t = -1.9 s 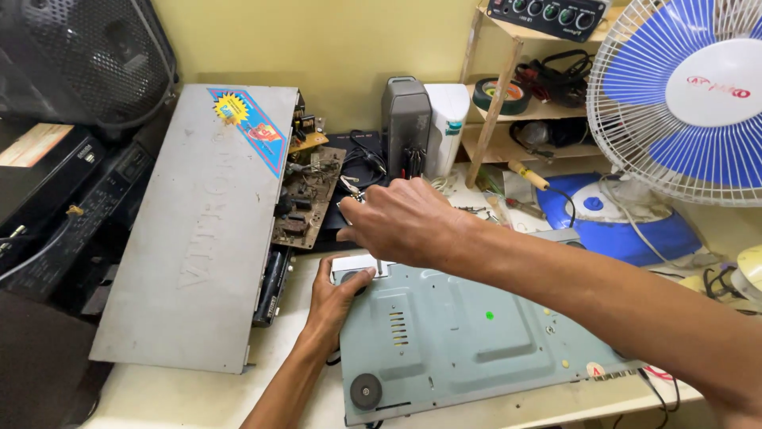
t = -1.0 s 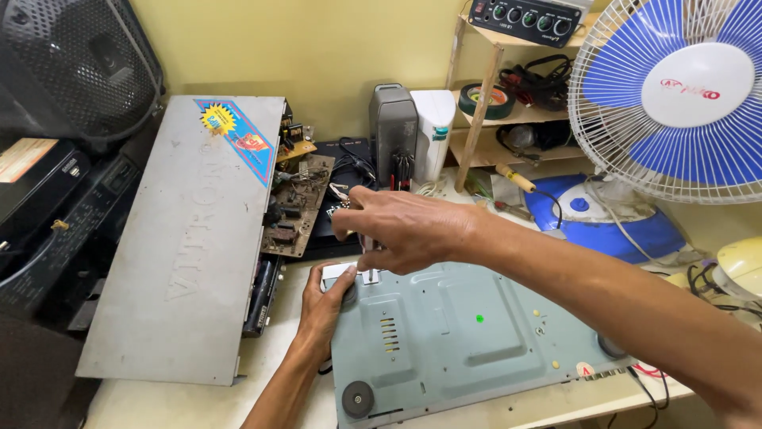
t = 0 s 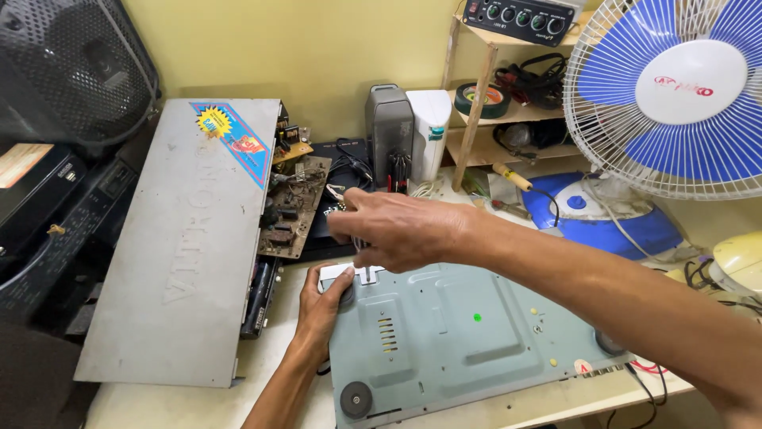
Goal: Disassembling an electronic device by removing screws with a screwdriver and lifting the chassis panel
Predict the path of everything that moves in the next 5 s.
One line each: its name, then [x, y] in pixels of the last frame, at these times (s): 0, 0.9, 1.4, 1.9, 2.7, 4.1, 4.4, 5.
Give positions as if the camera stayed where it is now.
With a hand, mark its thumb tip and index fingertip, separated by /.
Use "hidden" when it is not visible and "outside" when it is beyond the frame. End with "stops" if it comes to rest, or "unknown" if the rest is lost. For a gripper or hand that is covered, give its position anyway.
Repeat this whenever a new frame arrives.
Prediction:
red-handled screwdriver: [361, 247] [363, 252] [366, 273] [353, 244] [367, 271] [366, 275] [370, 265] [368, 271]
right hand: [354, 258]/[349, 238] [356, 266]/[358, 258] [342, 261]/[360, 253] [346, 264]/[348, 242] [358, 244]/[364, 246] [359, 255]/[347, 246] [349, 248]/[366, 229] [360, 247]/[350, 237]

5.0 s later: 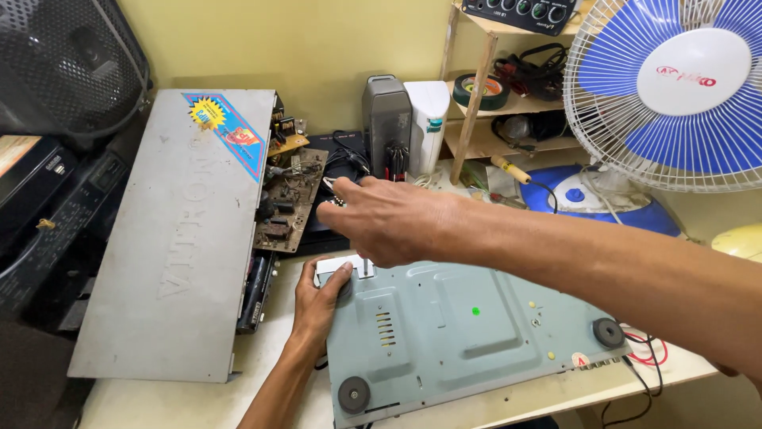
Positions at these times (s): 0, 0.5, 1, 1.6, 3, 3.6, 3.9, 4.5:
red-handled screwdriver: [364, 263] [357, 255] [365, 266] [366, 259] [369, 251] [365, 239] [416, 210] [531, 218]
small metal screw: hidden hidden hidden hidden hidden [357, 269] [374, 249] [444, 238]
left hand: [355, 264]/[338, 254] [355, 264]/[338, 255] [357, 263]/[338, 254] [357, 264]/[338, 255] [358, 265]/[340, 255] [360, 264]/[340, 256] [358, 270]/[325, 254] [447, 244]/[440, 226]
right hand: [356, 239]/[346, 229] [355, 245]/[336, 232] [363, 246]/[355, 250] [347, 244]/[349, 216] [353, 240]/[356, 214] [371, 237]/[364, 235] [437, 207]/[425, 199] [551, 222]/[558, 211]

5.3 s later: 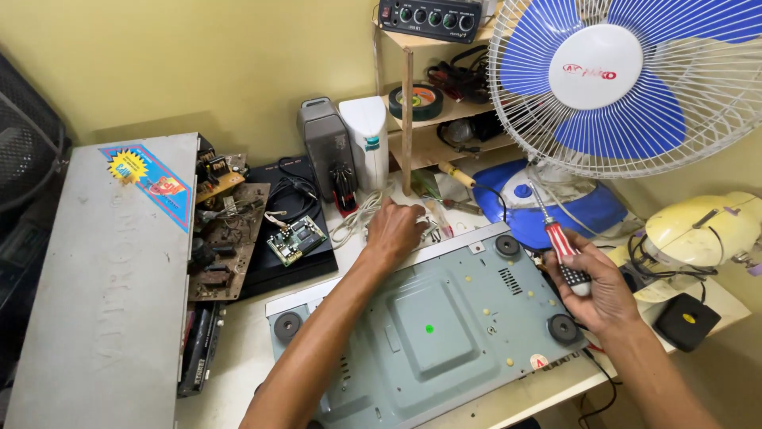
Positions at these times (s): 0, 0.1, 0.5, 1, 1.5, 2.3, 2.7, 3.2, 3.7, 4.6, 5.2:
red-handled screwdriver: [562, 248] [568, 255] [557, 275] [555, 280] [552, 280] [552, 281] [550, 283] [563, 268] hidden hidden hidden
left hand: [426, 227]/[422, 219] [446, 229]/[440, 229] [474, 242]/[445, 240] [438, 254]/[424, 230] [303, 331]/[265, 312] [281, 311]/[257, 303] [274, 300]/[263, 306] [274, 304]/[252, 307] [267, 314]/[257, 298] [261, 314]/[244, 293] [237, 301]/[238, 275]
right hand: [561, 261]/[565, 235] [569, 275]/[567, 241] [564, 294]/[557, 266] [567, 293]/[563, 270] [570, 295]/[564, 271] [569, 295]/[568, 273] [565, 295]/[562, 276] [574, 278]/[570, 268] [522, 238]/[520, 228] [566, 232]/[546, 230] [577, 224]/[564, 223]

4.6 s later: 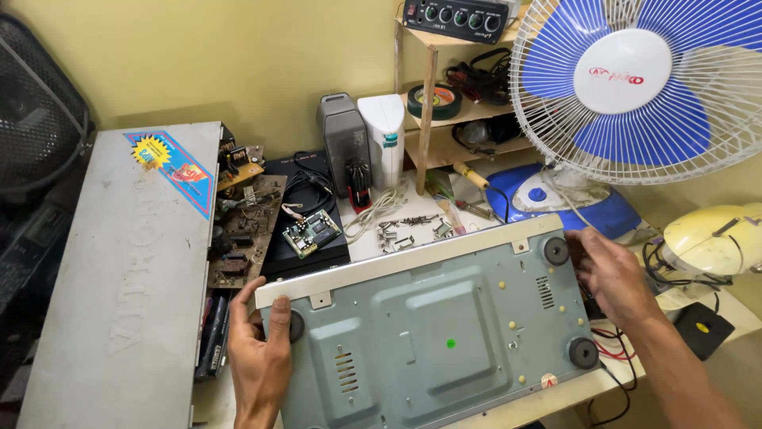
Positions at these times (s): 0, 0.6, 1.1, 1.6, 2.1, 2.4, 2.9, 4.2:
grey-green DVD player chassis: [435, 336] [438, 325] [435, 321] [437, 322] [437, 319] [436, 319] [433, 313] [460, 297]
left hand: [282, 299]/[264, 279] [262, 284]/[260, 259] [256, 268]/[282, 294] [254, 274]/[275, 305] [260, 274]/[277, 298] [264, 273]/[285, 287] [270, 264]/[290, 272] [254, 270]/[274, 241]
right hand: [585, 233]/[564, 231] [596, 225]/[582, 224] [585, 212]/[576, 211] [592, 214]/[579, 214] [588, 214]/[579, 213] [585, 213]/[577, 210] [573, 212]/[563, 216] [671, 270]/[650, 247]

